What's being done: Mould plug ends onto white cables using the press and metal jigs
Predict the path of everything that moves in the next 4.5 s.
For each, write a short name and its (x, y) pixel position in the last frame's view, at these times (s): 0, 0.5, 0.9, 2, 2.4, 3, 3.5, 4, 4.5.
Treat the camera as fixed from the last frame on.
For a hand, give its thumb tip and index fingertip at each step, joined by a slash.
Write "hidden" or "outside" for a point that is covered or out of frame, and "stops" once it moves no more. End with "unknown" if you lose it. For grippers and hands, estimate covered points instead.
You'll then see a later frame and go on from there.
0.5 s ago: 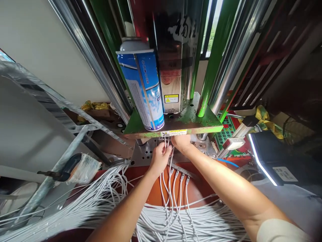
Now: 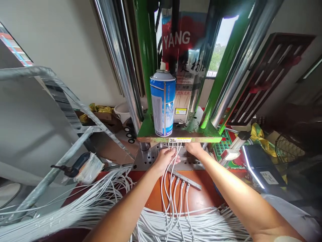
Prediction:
metal jig bar: hidden (181, 143) (183, 157) (186, 167) stops
bunch of white cables with moulded plugs: (172, 155) (173, 166) (174, 181) (179, 191) (194, 202) (187, 197) stops
right hand: (179, 140)/(181, 137) (189, 140)/(187, 139) (195, 161)/(193, 161) unknown

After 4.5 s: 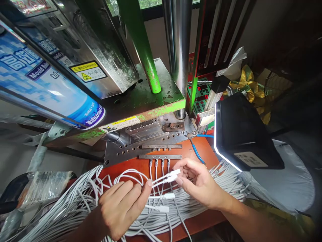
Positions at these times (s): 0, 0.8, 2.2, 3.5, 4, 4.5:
bunch of white cables with moulded plugs: (158, 186) (158, 186) (138, 177) (136, 179) (137, 180) (129, 180)
left hand: (141, 198)/(151, 186) (145, 193)/(155, 185) (145, 175)/(154, 169) (142, 171)/(144, 177) (144, 173)/(145, 175) (139, 171)/(140, 169)
right hand: (177, 178)/(175, 174) (175, 179)/(173, 176) (131, 167)/(139, 167) (159, 168)/(153, 169) (168, 155)/(167, 162) (158, 169)/(151, 170)

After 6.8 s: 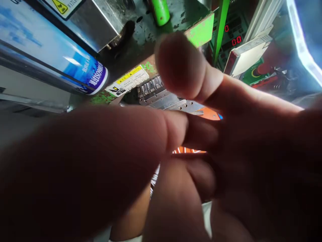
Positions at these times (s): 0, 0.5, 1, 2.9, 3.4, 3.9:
bunch of white cables with moulded plugs: hidden hidden (168, 141) hidden (110, 155) (108, 174)

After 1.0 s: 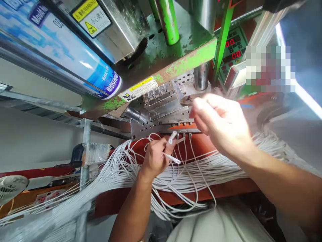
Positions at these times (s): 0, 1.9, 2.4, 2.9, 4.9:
bunch of white cables with moulded plugs: (170, 145) hidden (114, 157) (112, 175) hidden
bunch of white cables with bare connectors: (185, 148) (185, 148) (185, 148) (185, 148) (167, 110)
single white cable with plug: hidden hidden hidden outside (146, 123)

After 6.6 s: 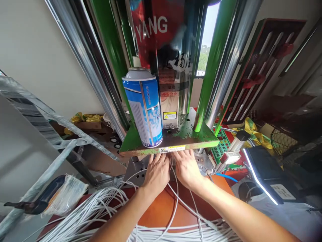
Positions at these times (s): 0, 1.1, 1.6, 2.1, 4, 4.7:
blue-handled cutters: (217, 175) (217, 175) (217, 175) (217, 175) hidden (178, 187)
single white cable with plug: hidden hidden hidden hidden (158, 179) (163, 184)
left hand: (168, 163)/(173, 156) (168, 159)/(171, 148) unknown

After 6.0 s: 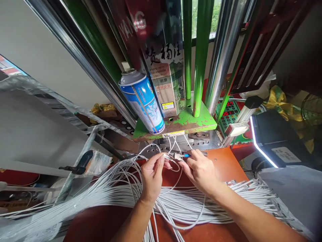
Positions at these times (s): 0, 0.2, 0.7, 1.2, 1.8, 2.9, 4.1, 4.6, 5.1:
blue-handled cutters: (182, 157) (180, 158) (180, 162) (180, 158) (180, 159) (180, 159) (180, 162) (179, 164) (179, 167)

